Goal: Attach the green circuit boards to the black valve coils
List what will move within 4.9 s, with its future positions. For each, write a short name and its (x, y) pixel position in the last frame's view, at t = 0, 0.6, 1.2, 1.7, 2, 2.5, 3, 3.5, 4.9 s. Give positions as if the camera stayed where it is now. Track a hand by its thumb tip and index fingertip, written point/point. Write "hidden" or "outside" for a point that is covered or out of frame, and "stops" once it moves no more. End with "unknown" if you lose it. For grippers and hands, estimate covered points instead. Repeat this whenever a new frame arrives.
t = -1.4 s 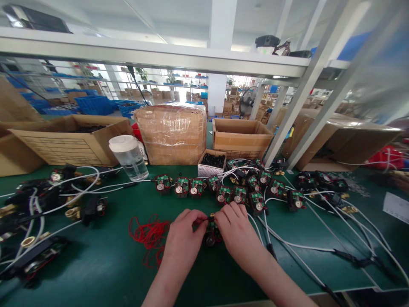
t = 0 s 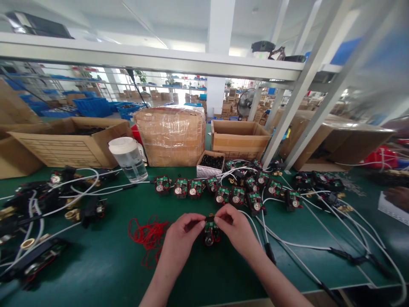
small black cap: hidden hidden hidden hidden hidden hidden hidden (214, 171) (215, 234)
left hand: (204, 222)/(205, 221) (203, 239)/(203, 220) (203, 245)/(203, 220) (203, 247)/(205, 220) (196, 250)/(202, 220) unknown
right hand: (216, 219)/(217, 220) (224, 236)/(215, 218) (219, 248)/(215, 219) (223, 246)/(215, 218) (227, 242)/(215, 216) (205, 160)/(206, 158) (208, 160)/(210, 158) (216, 174)/(214, 172) (216, 234)/(218, 238)

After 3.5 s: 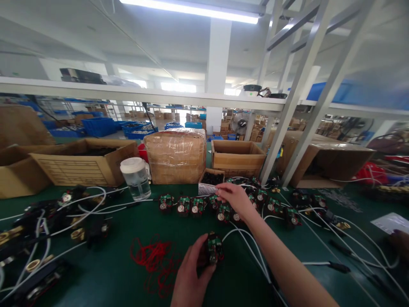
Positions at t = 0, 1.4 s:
small black cap: (216, 188) (218, 253)
right hand: (217, 191)/(216, 190) (219, 253)/(221, 257)

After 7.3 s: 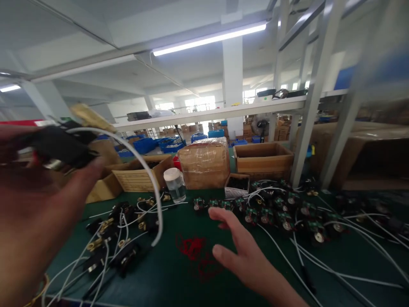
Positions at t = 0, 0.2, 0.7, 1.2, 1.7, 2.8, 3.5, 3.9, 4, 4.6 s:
black valve assembly with green board and white cable: hidden (178, 184) (221, 227) (241, 246) (247, 252) stops
right hand: (213, 246)/(212, 212) (256, 213)/(208, 221) (275, 247)/(278, 255) (272, 235)/(269, 236) (266, 230)/(262, 233) (264, 245)/(255, 230) (268, 247)/(258, 230) (258, 243)/(247, 229) (252, 243)/(241, 230) (256, 250)/(240, 238)

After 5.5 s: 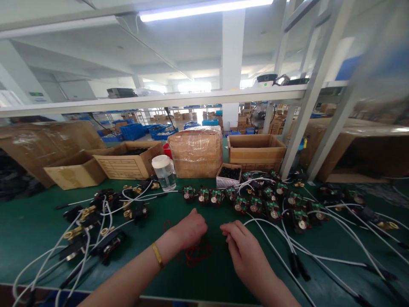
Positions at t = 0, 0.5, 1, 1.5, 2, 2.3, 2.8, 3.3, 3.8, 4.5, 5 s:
short red wire: hidden (196, 228) (200, 220) (226, 220) (238, 235) (237, 236) (235, 242) (235, 239) (230, 229) (232, 226) (234, 224)
left hand: (198, 235)/(198, 240) (189, 231)/(192, 234) (186, 209)/(210, 210) (198, 223)/(222, 221) (202, 224)/(227, 219) (213, 227)/(231, 228) (232, 249)/(235, 252) (231, 244)/(233, 246) (227, 232)/(226, 236) (228, 229)/(226, 232) (229, 225)/(225, 229)
right hand: (233, 239)/(219, 232) (201, 238)/(195, 232) (203, 223)/(200, 224) (232, 219)/(227, 225) (238, 231)/(238, 238) (241, 234)/(241, 236) (243, 241)/(241, 245) (239, 234)/(241, 240) (237, 227)/(238, 232) (238, 225)/(239, 229) (244, 220)/(241, 222)

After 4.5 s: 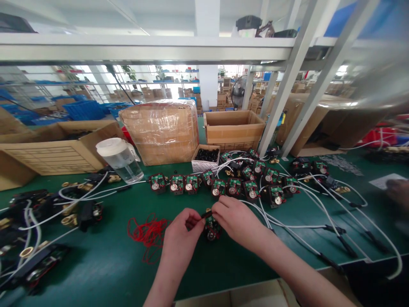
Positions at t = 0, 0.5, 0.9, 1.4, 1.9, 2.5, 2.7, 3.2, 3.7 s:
left hand: (203, 220)/(201, 224) (204, 216)/(200, 220) (204, 217)/(201, 221) (205, 217)/(201, 222) (202, 218)/(201, 223) (202, 220)/(201, 220) (201, 224)/(201, 220) (204, 238)/(199, 219) (208, 239)/(199, 218)
right hand: (215, 214)/(216, 218) (221, 207)/(218, 211) (218, 212)/(216, 214) (209, 215)/(209, 215) (215, 212)/(213, 214) (217, 214)/(213, 214) (221, 219)/(213, 212) (224, 239)/(213, 212) (219, 240)/(213, 212)

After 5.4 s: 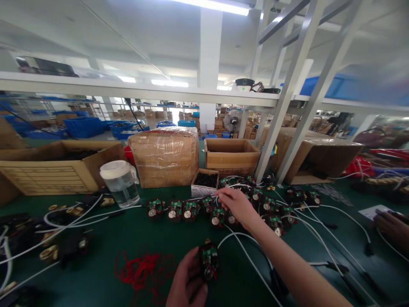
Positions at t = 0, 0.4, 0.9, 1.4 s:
small black cap: (215, 194) (220, 267) (220, 264) hidden
left hand: (205, 283)/(196, 251) (211, 278)/(206, 247) stops
right hand: (219, 195)/(213, 197) (220, 268)/(224, 261) (219, 264)/(222, 264) (217, 264)/(219, 270)

